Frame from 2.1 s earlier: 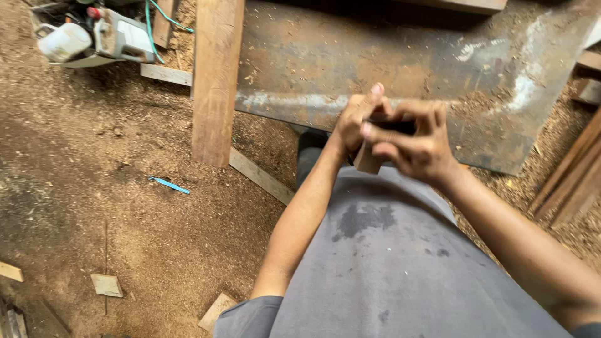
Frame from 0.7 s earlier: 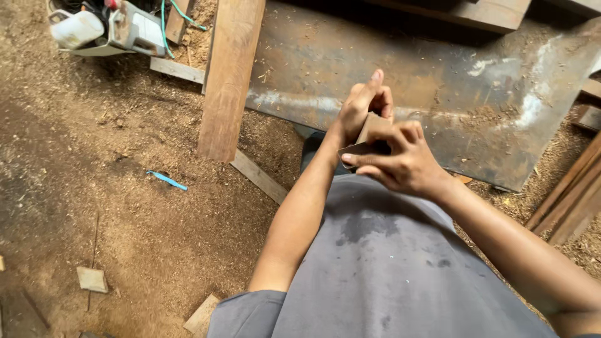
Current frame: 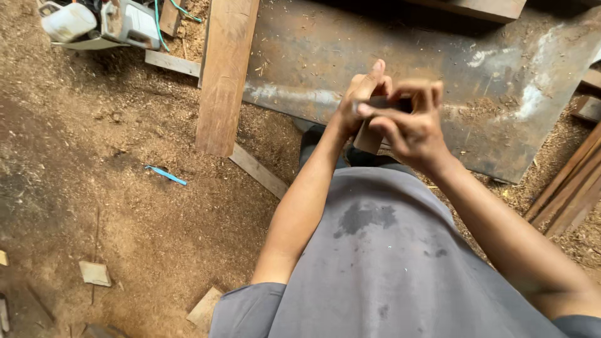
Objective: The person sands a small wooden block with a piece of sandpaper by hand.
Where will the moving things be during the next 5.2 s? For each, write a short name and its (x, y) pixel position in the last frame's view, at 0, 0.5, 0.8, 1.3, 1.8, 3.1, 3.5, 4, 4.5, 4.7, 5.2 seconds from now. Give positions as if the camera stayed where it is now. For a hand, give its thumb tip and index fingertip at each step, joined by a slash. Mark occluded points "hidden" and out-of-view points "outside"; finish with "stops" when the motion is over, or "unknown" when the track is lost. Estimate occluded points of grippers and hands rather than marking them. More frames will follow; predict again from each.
small wooden block: (370, 137) (374, 145) (369, 145) (375, 141) (371, 121) (368, 149) (375, 124) (374, 126) (378, 120) (368, 142) (368, 116)
dark piece of sandpaper: (387, 105) (387, 114) (361, 121) (366, 111) (356, 139) (358, 126) (366, 152) (349, 153) (365, 129) (377, 122) (373, 126)
left hand: (376, 64)/(383, 104) (379, 77)/(387, 111) (371, 66)/(383, 103) (377, 65)/(386, 106) (377, 67)/(382, 105) (386, 74)/(377, 113) (361, 61)/(375, 101) (374, 73)/(377, 110) (380, 70)/(382, 107) (385, 71)/(385, 104) (386, 73)/(374, 104)
right hand: (369, 136)/(363, 121) (366, 145)/(364, 125) (368, 147)/(363, 128) (371, 137)/(368, 129) (364, 158)/(357, 142) (368, 155)/(366, 137) (374, 176)/(368, 151) (355, 167)/(351, 151) (366, 145)/(360, 129) (360, 152)/(354, 131) (351, 152)/(351, 127)

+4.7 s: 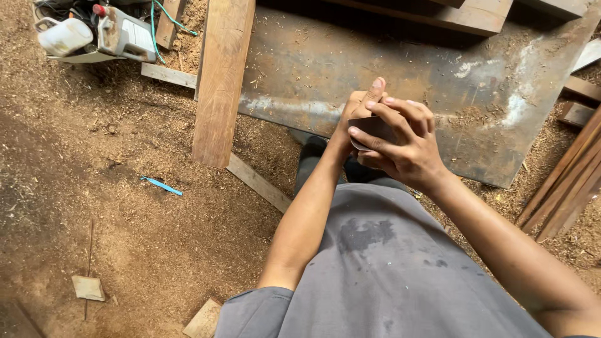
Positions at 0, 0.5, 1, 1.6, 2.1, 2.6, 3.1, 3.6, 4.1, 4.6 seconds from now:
small wooden block: (364, 150) (363, 125) (360, 156) (365, 155) (371, 134) (366, 156) (380, 132) (369, 155) (382, 129) (375, 154)
dark piece of sandpaper: (373, 131) (369, 135) (380, 136) (379, 115) (366, 152) (383, 118) (374, 147) (384, 121) (378, 142) (387, 117)
left hand: (378, 81)/(379, 113) (379, 83)/(369, 113) (372, 81)/(375, 116) (377, 83)/(373, 113) (378, 82)/(375, 117) (378, 86)/(380, 116) (381, 108)/(391, 124) (381, 119)/(388, 127) (385, 109)/(388, 125) (381, 115)/(388, 126)
right hand: (358, 161)/(351, 141) (349, 162)/(347, 138) (374, 142)/(384, 99) (355, 124)/(390, 84) (347, 151)/(379, 103) (362, 116)/(408, 78) (356, 141)/(392, 105) (362, 125)/(401, 90) (359, 138)/(391, 99) (366, 115)/(404, 77)

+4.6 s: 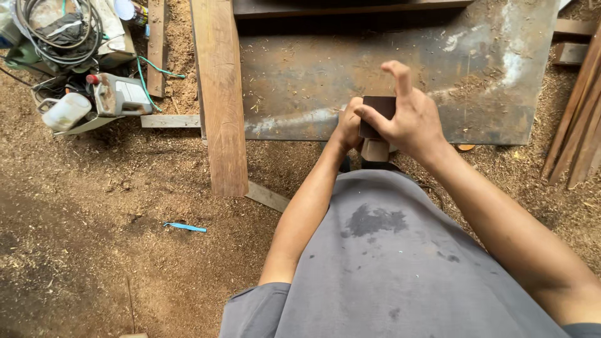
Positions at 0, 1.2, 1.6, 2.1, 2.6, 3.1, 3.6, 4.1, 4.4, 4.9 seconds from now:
small wooden block: (375, 148) (371, 127) (373, 152) (351, 121) (379, 128) (385, 128) (382, 131) (380, 125) (368, 112) (375, 135)
dark piece of sandpaper: (378, 111) (371, 142) (372, 121) (400, 125) (395, 120) (400, 110) (404, 130) (390, 94) (390, 115) (379, 102)
left hand: (373, 110)/(381, 119) (370, 105)/(380, 118) (374, 111)/(382, 121) (327, 87)/(357, 108) (354, 92)/(376, 107) (365, 94)/(382, 105) (363, 97)/(380, 109) (365, 93)/(380, 102) (349, 80)/(369, 94) (368, 95)/(382, 105)
right hand: (358, 114)/(387, 70) (351, 135)/(376, 93) (353, 119)/(380, 81) (395, 105)/(393, 98) (403, 127)/(388, 112) (406, 122)/(401, 95) (405, 135)/(404, 119) (399, 112)/(387, 102) (392, 125)/(381, 115) (386, 111)/(378, 90)

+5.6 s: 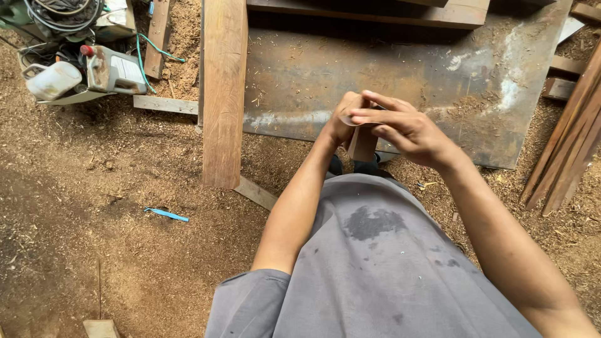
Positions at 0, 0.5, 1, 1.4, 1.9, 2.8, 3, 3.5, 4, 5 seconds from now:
small wooden block: (362, 143) (382, 120) (383, 112) (375, 97) (375, 104) (361, 107) (348, 108) (360, 117) (376, 110) (364, 114)
dark piece of sandpaper: (351, 119) (413, 92) (409, 87) (399, 107) (395, 86) (366, 77) (374, 120) (366, 117) (363, 131) (366, 120)
left hand: (367, 96)/(374, 113) (394, 140)/(387, 100) (392, 123)/(391, 90) (391, 122)/(365, 69) (393, 117)/(366, 83) (381, 114)/(356, 85) (377, 122)/(339, 79) (350, 114)/(346, 97) (352, 123)/(354, 114) (349, 108)/(348, 104)
right hand: (377, 129)/(362, 117) (416, 98)/(410, 73) (422, 93)/(405, 101) (408, 104)/(389, 112) (402, 99)/(395, 72) (380, 101)/(376, 77) (388, 134)/(380, 112) (374, 129)/(366, 111) (375, 130)/(368, 124) (369, 113)/(371, 106)

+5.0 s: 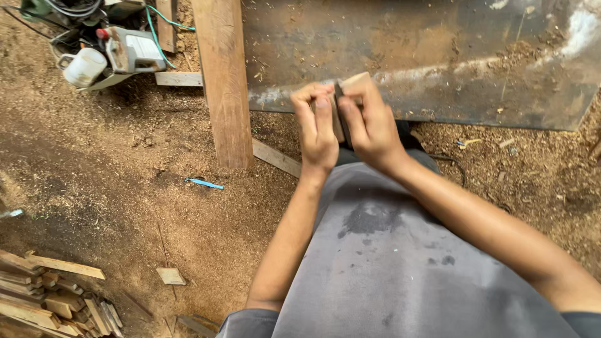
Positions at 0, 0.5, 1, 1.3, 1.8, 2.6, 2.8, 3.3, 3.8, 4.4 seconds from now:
small wooden block: (342, 103) (337, 100) (339, 102) (328, 109) (347, 100) (347, 111) (348, 112) (357, 95) (352, 96) (343, 104)
dark piece of sandpaper: (342, 111) (343, 96) (343, 71) (328, 84) (339, 113) (346, 96) (349, 97) (337, 110) (349, 109) (352, 89)
left hand: (322, 98)/(322, 92) (324, 77)/(326, 75) (324, 84)/(326, 82) (312, 91)/(318, 91) (322, 100)/(325, 101) (322, 111)/(327, 107) (323, 113)/(328, 109) (321, 107)/(325, 103) (326, 91)/(332, 91) (328, 76)/(332, 77)
right hand: (344, 102)/(347, 93) (345, 82)/(345, 77) (346, 76)/(349, 73) (335, 85)/(338, 84) (341, 117)/(344, 110) (352, 98)/(353, 94) (349, 108)/(352, 101) (345, 117)/(346, 109) (353, 111)/(355, 106) (355, 82)/(359, 77)

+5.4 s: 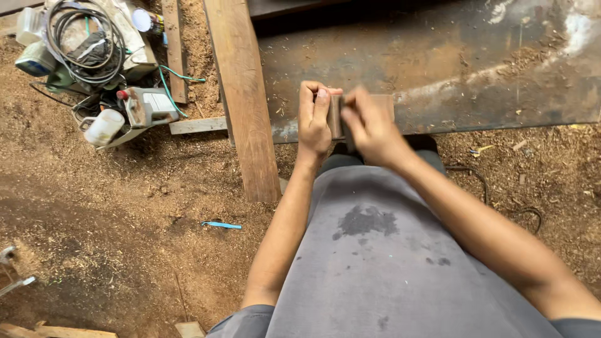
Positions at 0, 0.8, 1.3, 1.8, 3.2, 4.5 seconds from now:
small wooden block: (357, 113) (378, 112) (375, 110) (377, 107) (384, 113) (392, 133)
dark piece of sandpaper: (346, 122) (369, 99) (351, 107) (352, 105) (379, 123) (420, 129)
left hand: (323, 89)/(327, 90) (335, 117)/(327, 107) (324, 119)/(318, 106) (329, 121)/(316, 100) (334, 135)/(327, 115) (396, 137)/(390, 118)
right hand: (345, 104)/(346, 100) (359, 107)/(364, 100) (342, 116)/(347, 109) (345, 113)/(346, 109) (375, 131)/(378, 123) (419, 157)/(409, 106)

